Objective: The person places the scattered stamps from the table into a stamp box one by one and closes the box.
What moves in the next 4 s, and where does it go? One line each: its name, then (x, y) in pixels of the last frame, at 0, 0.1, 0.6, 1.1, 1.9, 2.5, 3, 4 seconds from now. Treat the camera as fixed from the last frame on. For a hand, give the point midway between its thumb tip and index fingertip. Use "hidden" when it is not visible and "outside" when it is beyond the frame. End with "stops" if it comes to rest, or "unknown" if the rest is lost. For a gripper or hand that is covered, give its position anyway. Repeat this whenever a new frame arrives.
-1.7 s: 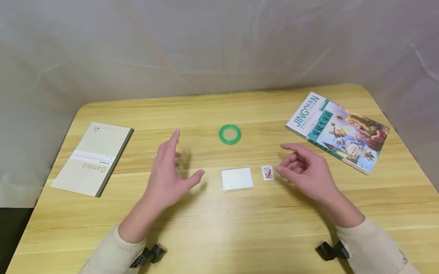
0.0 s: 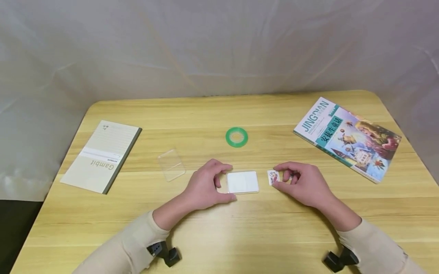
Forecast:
white stamp with red picture: (274, 177) (274, 177) (274, 178) (275, 179) (264, 180) (246, 179) (241, 179) (240, 178)
right hand: (276, 178) (276, 178) (277, 178) (278, 178) (267, 179) (248, 179) (243, 179) (240, 177)

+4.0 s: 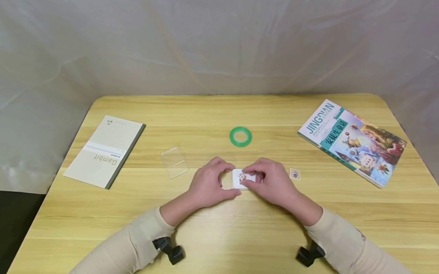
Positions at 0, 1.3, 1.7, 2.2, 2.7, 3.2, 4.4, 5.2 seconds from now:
small tan stamp: (295, 174) (295, 174) (295, 174) (295, 174) (295, 174) (295, 174) (293, 176) (276, 175)
right hand: (243, 177) (255, 174) (265, 173) (282, 171) (292, 173) (295, 175) (295, 177) (277, 176)

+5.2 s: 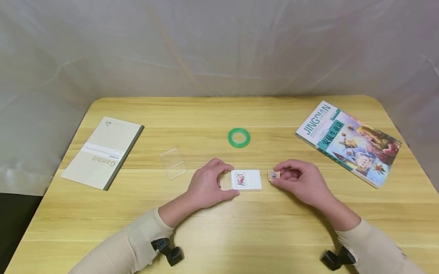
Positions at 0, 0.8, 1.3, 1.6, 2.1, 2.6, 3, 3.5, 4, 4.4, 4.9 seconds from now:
small tan stamp: (274, 176) (258, 177) (256, 178) stops
left hand: (237, 182) (237, 182) (237, 182) (237, 182) (237, 182) (237, 182) (237, 182) (236, 182) (216, 175) (181, 162) (168, 159)
right hand: (275, 176) (260, 179) (257, 179) (257, 179) (256, 179) (259, 176) (259, 180) stops

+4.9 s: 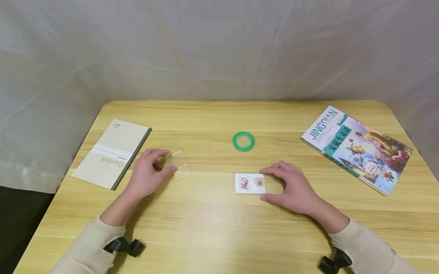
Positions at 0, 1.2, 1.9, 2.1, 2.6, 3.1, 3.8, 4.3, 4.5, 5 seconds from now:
clear plastic box lid: (178, 166) (186, 171) (187, 173) (186, 174) (187, 175) (194, 174) (213, 174) (228, 176) (234, 178) (246, 182)
left hand: (173, 160) (181, 166) (183, 171) (183, 173) (183, 176) (188, 177) (207, 177) (223, 178) (229, 181) (241, 184)

